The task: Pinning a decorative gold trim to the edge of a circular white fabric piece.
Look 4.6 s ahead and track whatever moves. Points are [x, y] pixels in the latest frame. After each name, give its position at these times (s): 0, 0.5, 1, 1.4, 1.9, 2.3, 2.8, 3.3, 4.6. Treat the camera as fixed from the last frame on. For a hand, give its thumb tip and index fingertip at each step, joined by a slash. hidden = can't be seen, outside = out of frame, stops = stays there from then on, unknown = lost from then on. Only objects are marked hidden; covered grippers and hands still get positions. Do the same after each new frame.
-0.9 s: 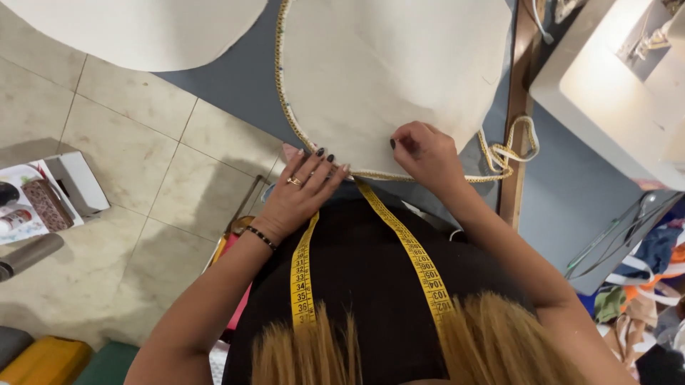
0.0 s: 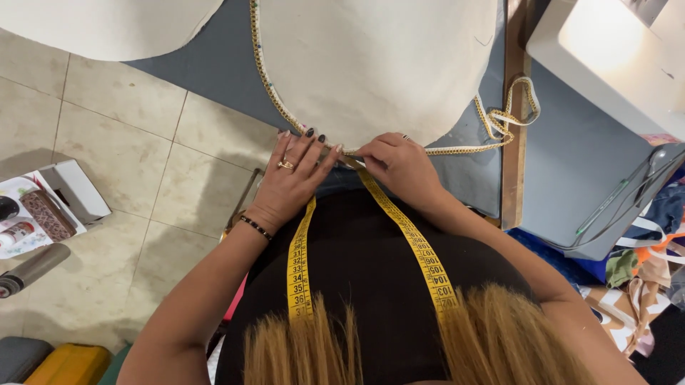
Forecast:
right hand: [367, 157]/[361, 155] [365, 159]/[362, 157] [360, 158]/[359, 157] [359, 157]/[357, 155] [355, 155]/[354, 154] [355, 157]/[358, 155] [354, 154]/[353, 153] stops

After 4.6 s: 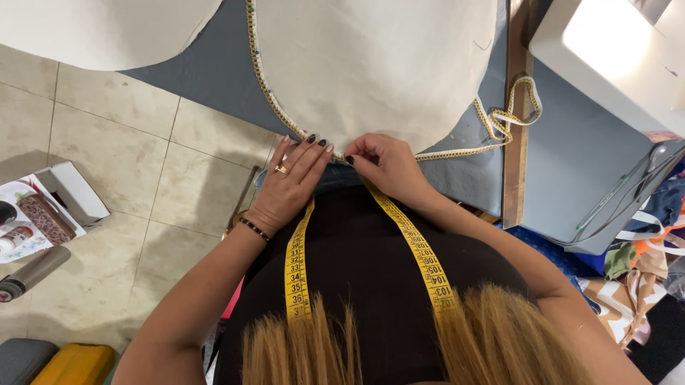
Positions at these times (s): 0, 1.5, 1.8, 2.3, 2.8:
gold and white decorative trim: [340, 159] [356, 156] [357, 159] [370, 167] [381, 168]
left hand: [317, 165]/[332, 149] [320, 166]/[338, 152] [321, 166]/[339, 151] [357, 187]/[368, 169] [349, 190]/[370, 166]
right hand: [354, 159]/[350, 154] [378, 161]/[378, 154] [379, 162]/[383, 157] [374, 164]/[381, 164] [399, 167]/[393, 159]

